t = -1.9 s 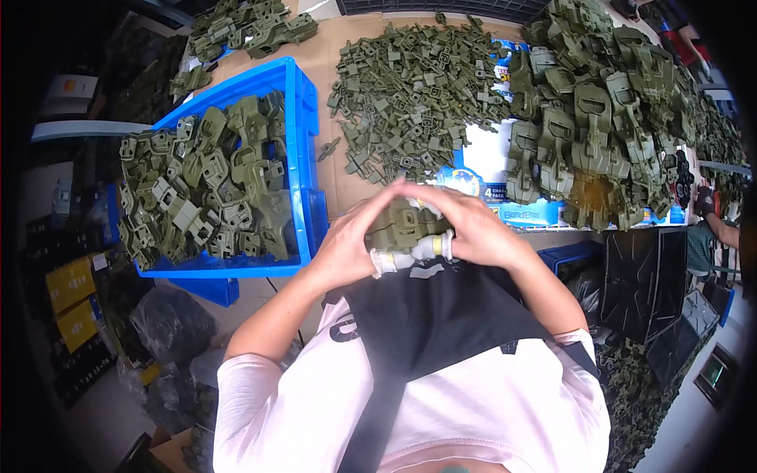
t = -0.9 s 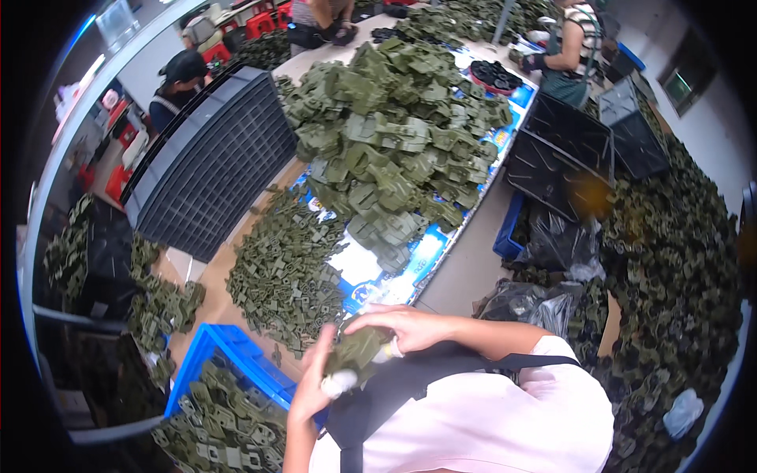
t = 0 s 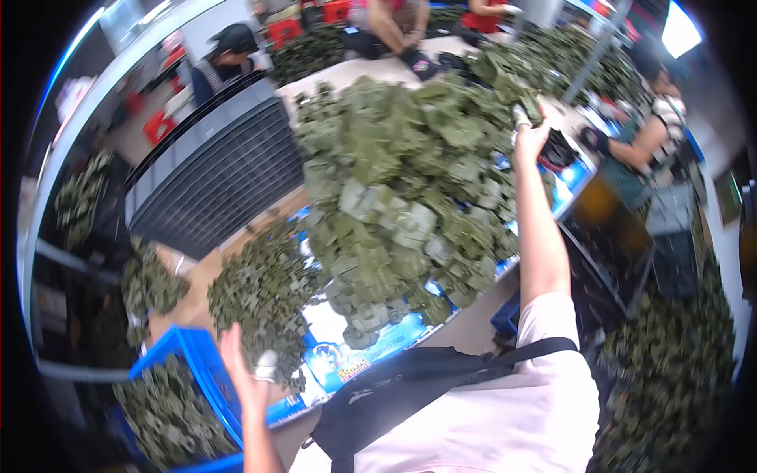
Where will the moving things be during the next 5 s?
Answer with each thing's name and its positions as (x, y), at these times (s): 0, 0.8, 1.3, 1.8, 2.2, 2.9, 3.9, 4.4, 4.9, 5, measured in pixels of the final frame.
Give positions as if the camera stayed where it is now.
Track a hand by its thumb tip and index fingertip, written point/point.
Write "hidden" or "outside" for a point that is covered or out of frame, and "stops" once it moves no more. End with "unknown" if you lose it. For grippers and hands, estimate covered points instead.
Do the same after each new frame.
olive green toy vehicle top shell: hidden hidden (227, 414) (249, 365) (235, 331) stops
olive green toy vehicle chassis: hidden (168, 416) (213, 432) (242, 391) (226, 400) (258, 407) (248, 398) (268, 405) (280, 408) (280, 409)
small olive green plastic part: hidden hidden hidden hidden hidden hidden hidden (296, 407) (289, 423) (290, 424)
left hand: (271, 360)/(234, 331) (188, 420)/(167, 428) (178, 423)/(212, 408) (258, 414)/(210, 382) (208, 401)/(227, 386) (257, 402)/(262, 378) (233, 389)/(253, 378) (252, 387)/(271, 384) (268, 387)/(285, 382) (268, 387)/(285, 382)
right hand: (516, 117)/(533, 108) (267, 335)/(253, 318) (249, 426)/(212, 405) (263, 398)/(251, 362) (287, 340)/(277, 318) (296, 384)/(269, 378) (312, 322)/(300, 314) (309, 405)/(295, 403) (307, 418)/(288, 420) (309, 419)/(290, 421)

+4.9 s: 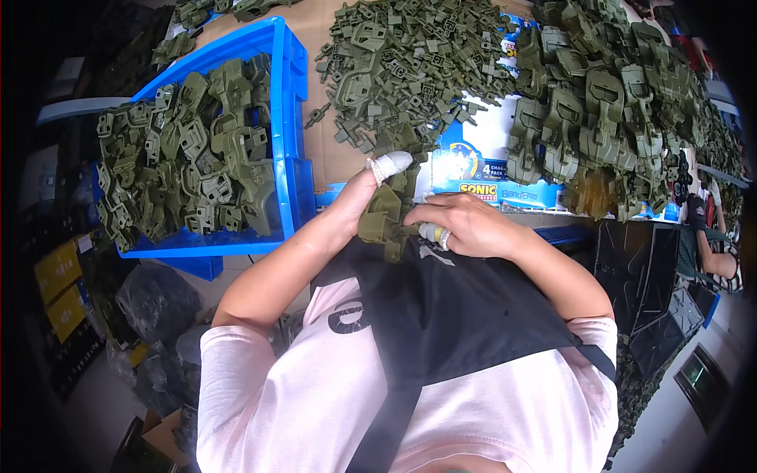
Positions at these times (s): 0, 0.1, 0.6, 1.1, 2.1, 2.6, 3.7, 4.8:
olive green toy vehicle top shell: (361, 65) (361, 65) (361, 65) (361, 65) (379, 118) (409, 117) (399, 208) (399, 199)
olive green toy vehicle chassis: (392, 195) (391, 196) (371, 198) (348, 185) (381, 129) (409, 132) (416, 201) (399, 196)
small olive green plastic part: (408, 225) (407, 225) (391, 227) hidden hidden hidden hidden hidden
left hand: (400, 156)/(420, 162) (400, 157)/(420, 162) (378, 169)/(385, 166) (338, 154)/(354, 151) (385, 119)/(370, 91) (386, 135)/(341, 64) (407, 214)/(430, 179) (380, 219)/(397, 163)
right hand: (444, 229)/(412, 219) (445, 231)/(412, 222) (420, 232)/(401, 230) (398, 199)/(372, 186) (408, 182)/(404, 137) (451, 166)/(464, 109) (452, 224)/(435, 184) (408, 215)/(392, 152)

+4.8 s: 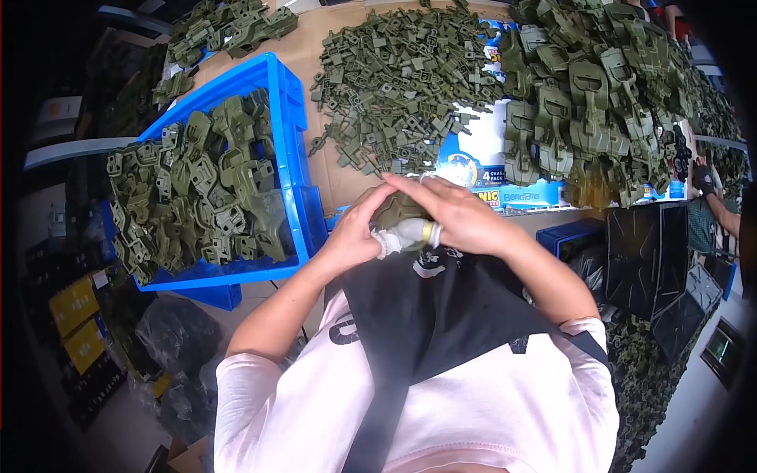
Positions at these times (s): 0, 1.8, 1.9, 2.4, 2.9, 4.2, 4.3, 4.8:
olive green toy vehicle top shell: (403, 215) (604, 178) (609, 176) (709, 126) (673, 47) hidden hidden hidden
olive green toy vehicle chassis: (402, 213) (598, 191) (604, 188) (706, 128) (674, 51) hidden hidden hidden
olive green toy vehicle top shell: hidden hidden hidden hidden hidden (267, 218) (340, 158) (397, 85)
olive green toy vehicle chassis: hidden hidden hidden hidden hidden (270, 232) (334, 180) (311, 180)
left hand: (387, 236)/(398, 182) (581, 188)/(587, 109) (584, 183)/(589, 104) (598, 130)/(582, 53) (399, 169)/(372, 118) (260, 268)/(198, 163) (323, 234)/(239, 142) (276, 193)/(298, 152)
right hand: (412, 230)/(390, 172) (608, 224)/(627, 185) (619, 223)/(636, 185) (703, 160)/(716, 163) (680, 83)/(682, 55) (357, 222)/(302, 158) (378, 209)/(377, 135) (402, 119)/(422, 74)

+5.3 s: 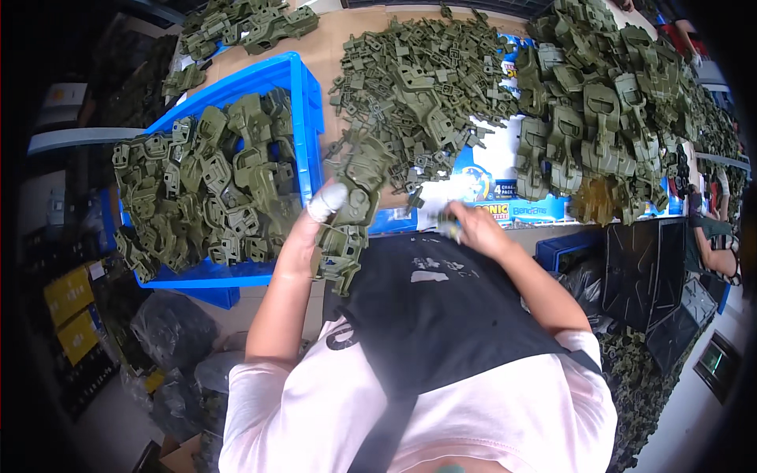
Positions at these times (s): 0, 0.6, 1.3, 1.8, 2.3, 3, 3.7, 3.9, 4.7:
olive green toy vehicle top shell: (423, 101) (423, 101) (423, 101) (423, 101) (423, 101) (423, 101) (423, 101) (423, 101) (456, 104)
olive green toy vehicle chassis: (351, 210) (391, 236) (397, 250) (364, 228) (347, 214) (402, 215) (402, 225) (395, 223) (353, 162)
small olive green plastic part: (447, 220) (435, 209) (434, 220) hidden hidden hidden hidden hidden hidden
small olive green plastic part: hidden hidden hidden hidden (425, 241) (419, 248) (412, 255) hidden hidden
left hand: (339, 188)/(359, 175) (406, 223)/(418, 197) (421, 247)/(430, 217) (367, 214)/(372, 197) (334, 193)/(359, 191) (407, 181)/(417, 184) (412, 196)/(413, 187) (401, 197)/(404, 188) (324, 137)/(360, 135)
right hand: (453, 233)/(449, 219) (459, 230)/(440, 214) (464, 234)/(437, 216) (429, 209)/(411, 181) (443, 242)/(432, 226) (446, 257)/(430, 246) (433, 262)/(421, 257) (431, 260)/(412, 256) (464, 146)/(468, 125)

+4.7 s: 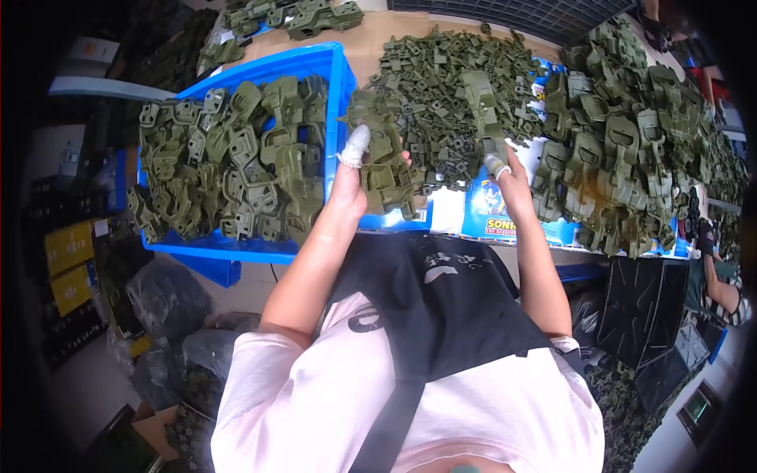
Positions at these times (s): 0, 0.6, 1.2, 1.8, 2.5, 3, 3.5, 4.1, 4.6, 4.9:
olive green toy vehicle top shell: (486, 118) (428, 140) (456, 226) (446, 238) (438, 239) (436, 250) (448, 227) (450, 228) (438, 221) (441, 229)
olive green toy vehicle chassis: (382, 156) (420, 155) (457, 221) (444, 234) (438, 235) (435, 246) (444, 233) (447, 234) (436, 231) (440, 236)
left hand: (360, 127)/(392, 132) (433, 150)/(411, 121) (441, 238)/(471, 188) (424, 246)/(467, 211) (432, 253)/(458, 215) (418, 258)/(441, 224) (435, 237)/(466, 203) (441, 245)/(464, 203) (417, 250)/(425, 191) (424, 251)/(438, 196)
right hand: (488, 159)/(495, 141) (473, 193)/(475, 160) (481, 244)/(480, 196) (481, 261)/(474, 216) (473, 257)/(464, 204) (479, 271)/(464, 217) (479, 251)/(477, 205) (468, 249)/(469, 214) (443, 247)/(456, 177) (444, 245)/(430, 179)

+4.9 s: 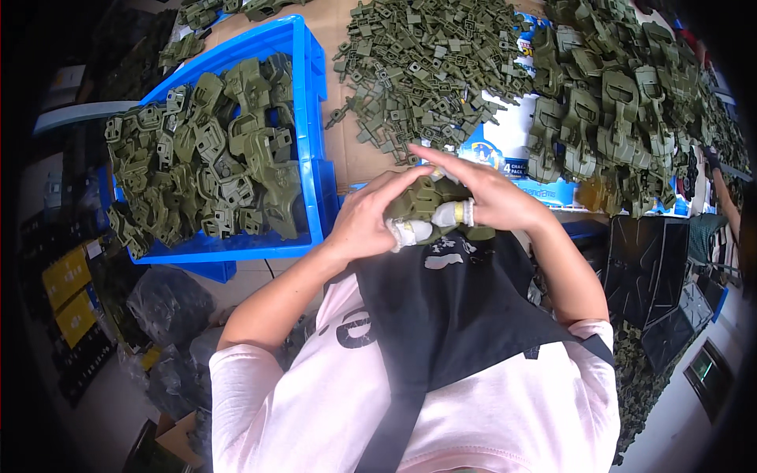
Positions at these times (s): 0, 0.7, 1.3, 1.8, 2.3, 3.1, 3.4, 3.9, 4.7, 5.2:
olive green toy vehicle top shell: (431, 203) (449, 189) (541, 206) hidden hidden hidden hidden hidden hidden hidden
olive green toy vehicle chassis: (431, 210) (447, 200) (532, 224) (701, 77) hidden hidden hidden hidden hidden hidden
olive green toy vehicle top shell: hidden hidden hidden hidden (123, 241) (218, 233) (413, 148) (411, 93) (388, 74) (388, 74)
olive green toy vehicle chassis: hidden hidden hidden hidden (130, 244) (241, 240) (387, 163) (318, 144) (371, 165) (389, 192)
small olive green plastic part: hidden hidden hidden hidden hidden hidden hidden hidden (482, 135) (439, 160)
left hand: (415, 228)/(424, 166) (437, 215)/(442, 134) (470, 220)/(476, 124) (423, 109)/(378, 45) (141, 248)/(131, 262) (214, 260)/(185, 174) (393, 215)/(319, 122) (336, 185)/(285, 119) (377, 140)/(382, 115) (406, 189)/(416, 147)
right hand: (436, 219)/(412, 149) (491, 198)/(468, 119) (568, 250)/(593, 205) unknown

